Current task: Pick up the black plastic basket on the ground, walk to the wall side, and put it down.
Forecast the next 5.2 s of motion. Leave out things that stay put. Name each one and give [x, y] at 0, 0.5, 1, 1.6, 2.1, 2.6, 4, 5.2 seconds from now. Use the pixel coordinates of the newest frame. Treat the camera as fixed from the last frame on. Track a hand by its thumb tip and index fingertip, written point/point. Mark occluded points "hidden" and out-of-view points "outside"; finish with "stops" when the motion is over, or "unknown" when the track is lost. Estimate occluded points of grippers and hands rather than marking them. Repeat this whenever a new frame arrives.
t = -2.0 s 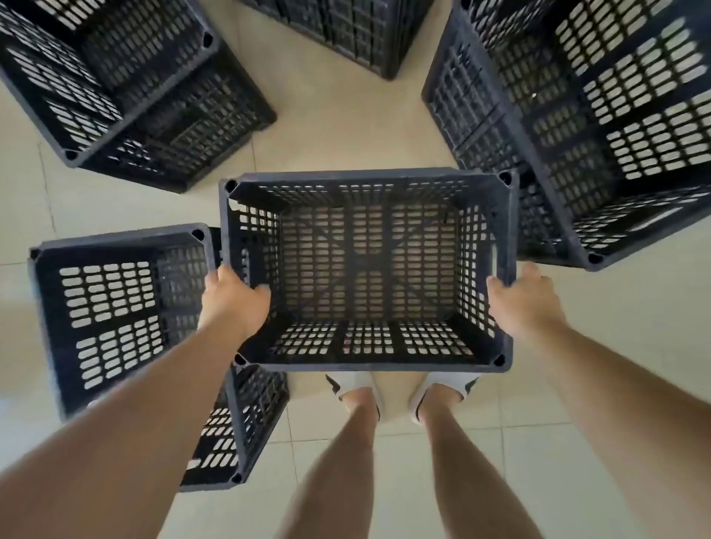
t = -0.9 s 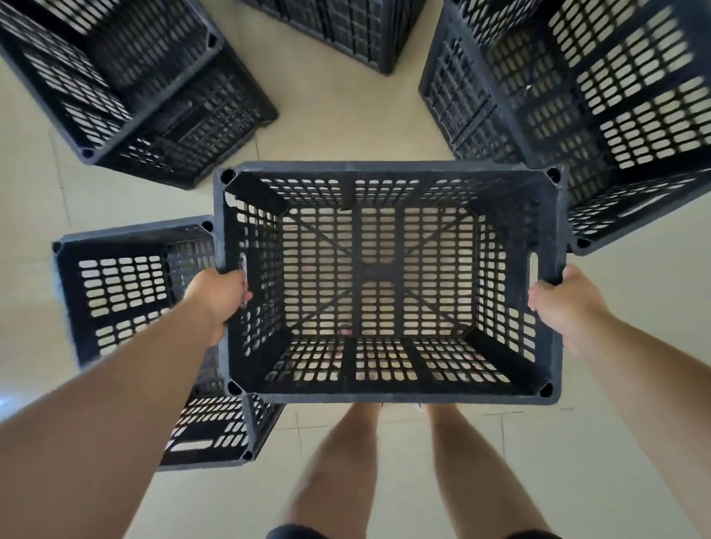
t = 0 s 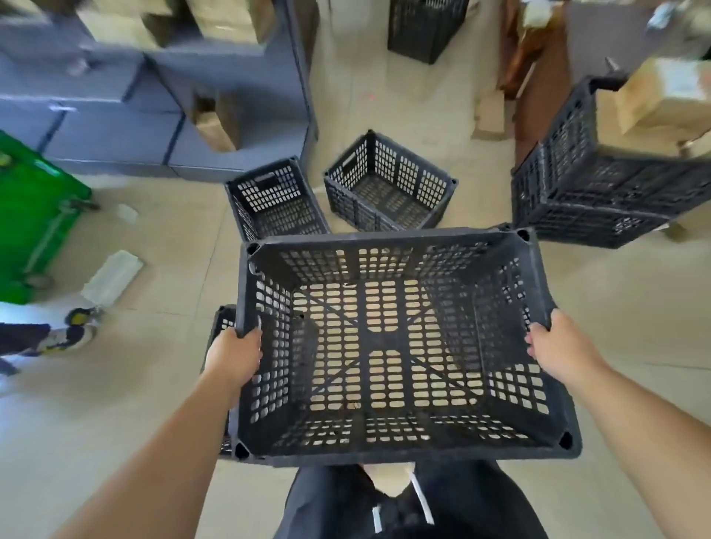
black plastic basket: [394, 345] [375, 401] outside outside outside hidden hidden outside
left hand: [256, 329]/[259, 344] [212, 526]/[222, 535] outside unknown
right hand: [538, 333]/[541, 342] [490, 290]/[486, 275] [353, 469]/[349, 439] outside outside unknown

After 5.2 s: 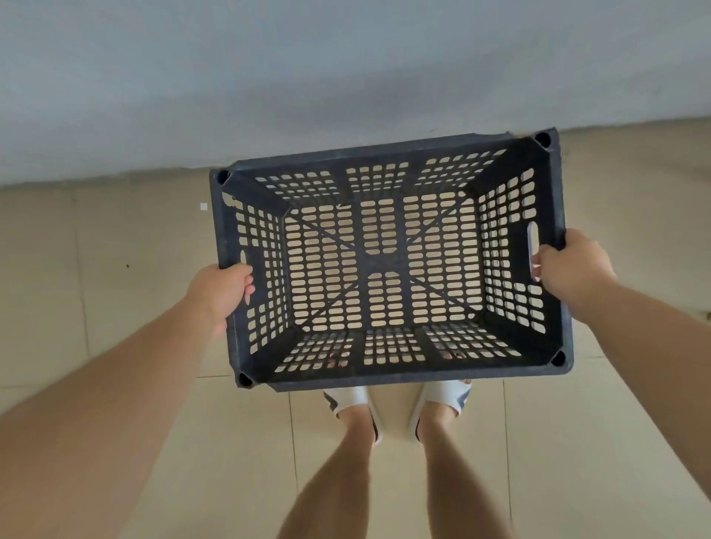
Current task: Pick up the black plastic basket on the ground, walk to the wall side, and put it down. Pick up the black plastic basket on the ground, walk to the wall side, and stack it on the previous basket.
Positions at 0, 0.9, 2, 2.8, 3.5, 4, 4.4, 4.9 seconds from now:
black plastic basket: [387, 262] [384, 227] [394, 222] [394, 222] hidden hidden hidden hidden
left hand: [246, 266]/[252, 276] [277, 233]/[264, 233] outside unknown
right hand: [545, 247]/[545, 245] [511, 224]/[525, 217] unknown

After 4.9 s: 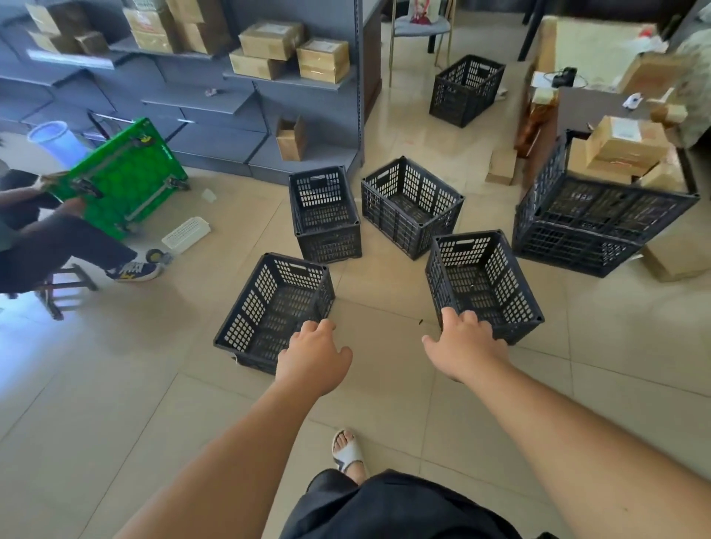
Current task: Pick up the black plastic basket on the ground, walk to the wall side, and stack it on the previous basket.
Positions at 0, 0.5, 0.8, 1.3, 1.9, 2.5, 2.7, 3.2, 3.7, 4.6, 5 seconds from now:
black plastic basket: [276, 312] [276, 312] [276, 312] [276, 312] [276, 312] [276, 312] [276, 312] [278, 314] [283, 315] [257, 276] [242, 273]
left hand: [346, 345]/[332, 323] [328, 248]/[321, 241] [313, 204]/[303, 200] [257, 222]/[244, 229] [222, 257]/[213, 267] [242, 307]/[237, 318] [247, 323]/[244, 333] [250, 340]/[246, 352] [250, 350]/[253, 354] [200, 334]/[213, 334] [204, 336]/[220, 333]
right hand: [425, 330]/[445, 313] [397, 241]/[417, 231] [376, 189]/[389, 182] [308, 183]/[312, 177] [261, 192]/[264, 190] [275, 235]/[280, 231] [283, 248]/[287, 243] [288, 262]/[293, 258] [291, 260]/[292, 260] [251, 200]/[256, 202] [215, 195]/[219, 196]

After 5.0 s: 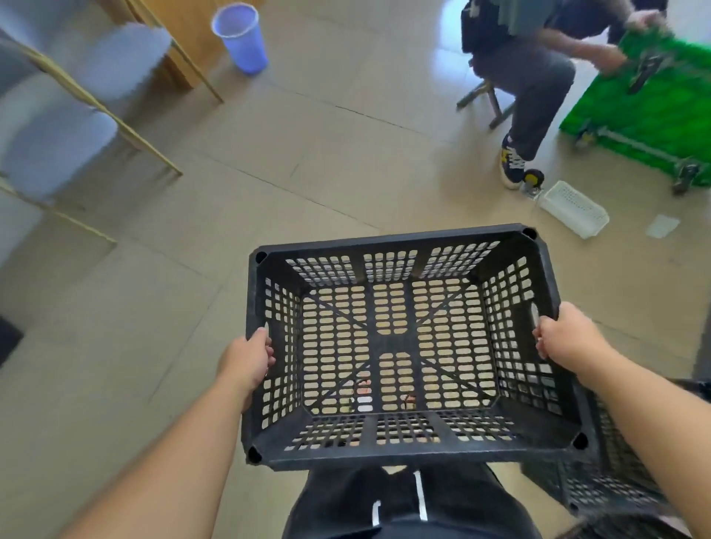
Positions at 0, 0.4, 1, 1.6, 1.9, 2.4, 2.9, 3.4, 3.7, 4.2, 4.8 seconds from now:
black plastic basket: [402, 347] [306, 383] outside outside outside outside outside outside outside outside outside
left hand: [261, 329]/[271, 344] [133, 473]/[159, 481] outside outside outside outside outside outside outside outside outside
right hand: [540, 316]/[540, 323] [409, 272]/[416, 275] [109, 390]/[125, 384] outside outside outside outside outside outside outside outside

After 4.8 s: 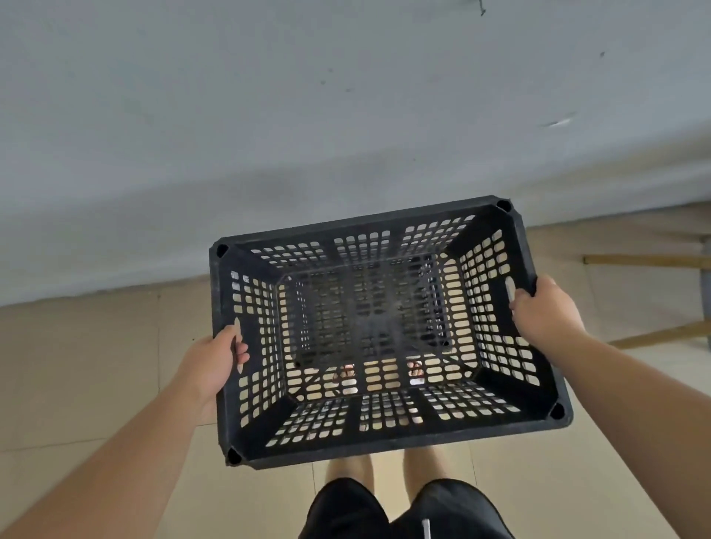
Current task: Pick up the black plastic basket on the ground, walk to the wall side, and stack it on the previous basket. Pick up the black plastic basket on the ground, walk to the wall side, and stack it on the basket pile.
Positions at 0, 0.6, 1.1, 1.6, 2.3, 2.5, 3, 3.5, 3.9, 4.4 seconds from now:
black plastic basket: [378, 331] [360, 296] [359, 295] [359, 298] [361, 298] [360, 297] [361, 296] [368, 304] stops
left hand: [235, 328]/[249, 344] [256, 292]/[268, 304] [256, 294]/[267, 310] [255, 298]/[264, 314] [260, 301]/[268, 315] [258, 296]/[264, 312] [273, 307]/[258, 303] [343, 323]/[339, 295] [416, 352]/[421, 305] outside
right hand: [521, 288]/[521, 290] [463, 270]/[468, 271] [463, 273]/[469, 276] [463, 274]/[467, 276] [462, 274]/[466, 275] [462, 274]/[468, 276] [457, 288]/[473, 273] [474, 358]/[504, 319] [551, 441]/[591, 405] outside

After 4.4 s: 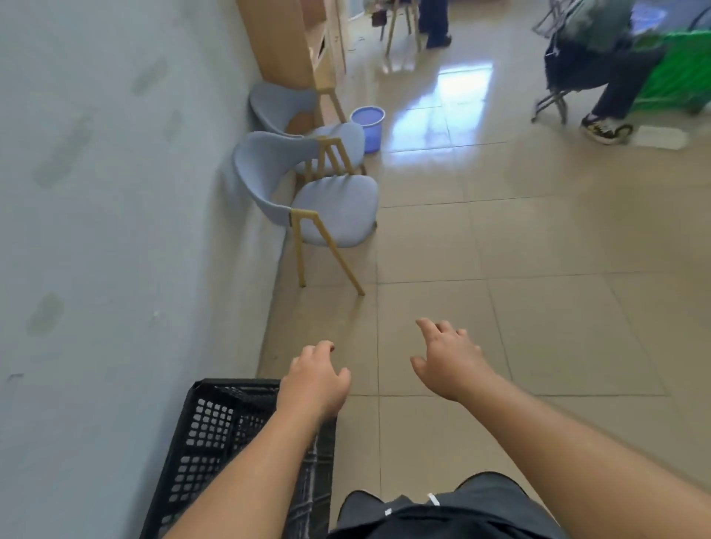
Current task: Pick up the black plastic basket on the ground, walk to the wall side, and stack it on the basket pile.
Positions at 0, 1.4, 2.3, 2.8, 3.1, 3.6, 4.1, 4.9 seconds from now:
left hand: [344, 365]/[331, 340] outside outside outside outside outside outside outside
right hand: [414, 351]/[420, 318] outside outside outside outside outside outside outside

